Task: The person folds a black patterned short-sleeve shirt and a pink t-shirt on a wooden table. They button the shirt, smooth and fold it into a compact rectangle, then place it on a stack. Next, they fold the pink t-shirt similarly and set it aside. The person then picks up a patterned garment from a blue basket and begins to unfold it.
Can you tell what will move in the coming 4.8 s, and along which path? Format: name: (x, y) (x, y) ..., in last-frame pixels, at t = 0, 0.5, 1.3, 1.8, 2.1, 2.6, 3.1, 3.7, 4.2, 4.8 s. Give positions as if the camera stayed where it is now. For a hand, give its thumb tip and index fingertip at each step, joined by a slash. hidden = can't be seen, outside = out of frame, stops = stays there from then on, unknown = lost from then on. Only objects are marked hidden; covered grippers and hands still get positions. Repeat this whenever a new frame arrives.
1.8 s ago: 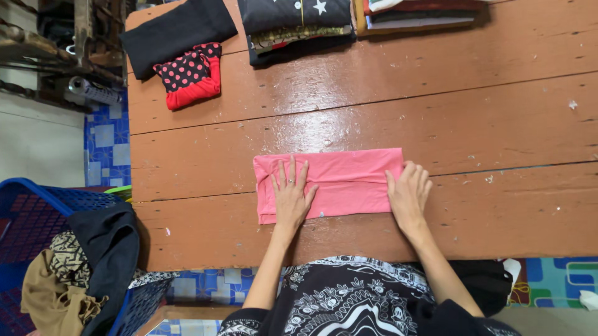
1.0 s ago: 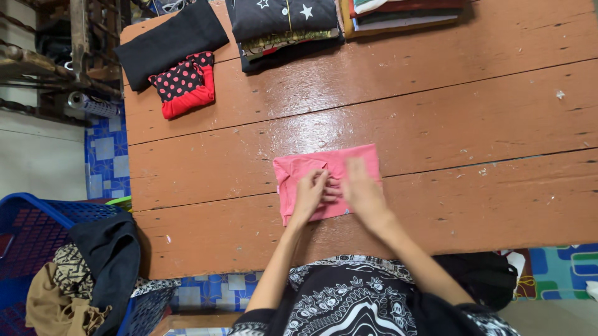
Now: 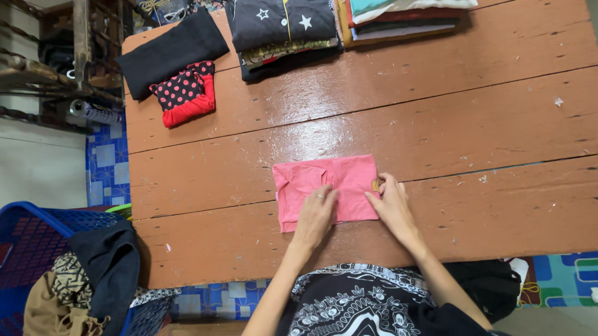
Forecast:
pink t-shirt: (326, 192) (342, 188) (336, 189) (343, 188) (351, 176) (340, 211) (251, 207) (167, 102) (171, 105) (171, 105)
left hand: (328, 208)/(334, 191) (332, 183)/(335, 181) (344, 202)/(332, 176) (345, 210)/(324, 182) (301, 177)/(325, 178) (317, 218)/(323, 211) (236, 216)/(241, 205) (170, 122)/(175, 116) (192, 153)/(194, 149) (208, 224)/(215, 220)
right hand: (368, 194)/(381, 176) (371, 186)/(365, 165) (346, 191)/(346, 166) (355, 192)/(358, 176) (359, 203)/(349, 186) (367, 224)/(376, 209) (287, 199)/(292, 184) (203, 101)/(204, 79) (232, 125)/(232, 117) (229, 204)/(230, 202)

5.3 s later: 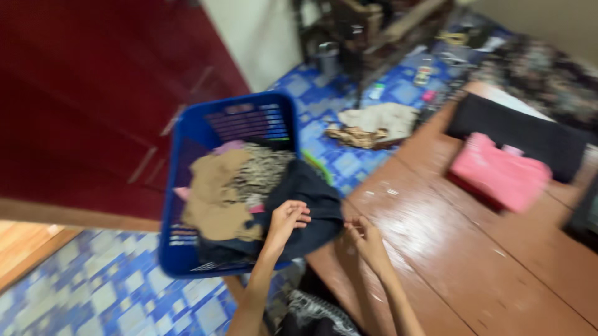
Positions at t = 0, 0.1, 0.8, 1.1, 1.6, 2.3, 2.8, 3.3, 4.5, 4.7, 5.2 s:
beige and black patterned garment: (263, 172) (263, 172) (269, 162) (252, 135) (271, 101) (275, 112) (378, 146) (359, 157) (542, 308) outside outside
mauve garment: (229, 147) (229, 147) (229, 147) (229, 147) (255, 160) (221, 149) (292, 203) (246, 169) (264, 191) stops
left hand: (298, 209)/(302, 207) (281, 200)/(285, 197) (259, 172)/(261, 162) (241, 138)/(239, 128) (242, 82)/(247, 75) (260, 111)/(264, 87) (276, 172)/(287, 156) (221, 160)/(221, 148) (414, 192)/(423, 148) (385, 221)/(392, 210) (410, 272)/(419, 266)
right hand: (347, 227)/(345, 223) (329, 216)/(327, 210) (293, 188)/(292, 170) (277, 166)/(285, 142) (293, 130)/(297, 116) (302, 127)/(302, 109) (427, 133)/(407, 120) (414, 155)/(393, 142) outside outside outside

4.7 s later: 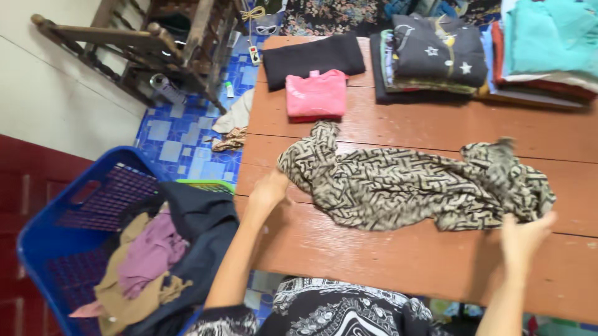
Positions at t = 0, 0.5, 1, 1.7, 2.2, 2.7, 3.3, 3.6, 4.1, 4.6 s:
beige and black patterned garment: (411, 187) (410, 188) (426, 214) (383, 174) (488, 204) (417, 217) (493, 192) outside (559, 194) (590, 206)
left hand: (286, 186)/(286, 174) (328, 206)/(331, 196) (326, 223)/(322, 205) (266, 127)/(281, 107) (314, 158)/(322, 127) (311, 204)/(313, 181) (376, 157)/(377, 137) (480, 139)/(498, 100) (443, 215)/(455, 205) (454, 273)/(437, 252)
right hand: (514, 210)/(547, 202) (437, 223)/(440, 211) (494, 248)/(500, 225) (534, 250)/(531, 236) outside (497, 240)/(510, 221) outside outside outside (471, 228)/(473, 211)

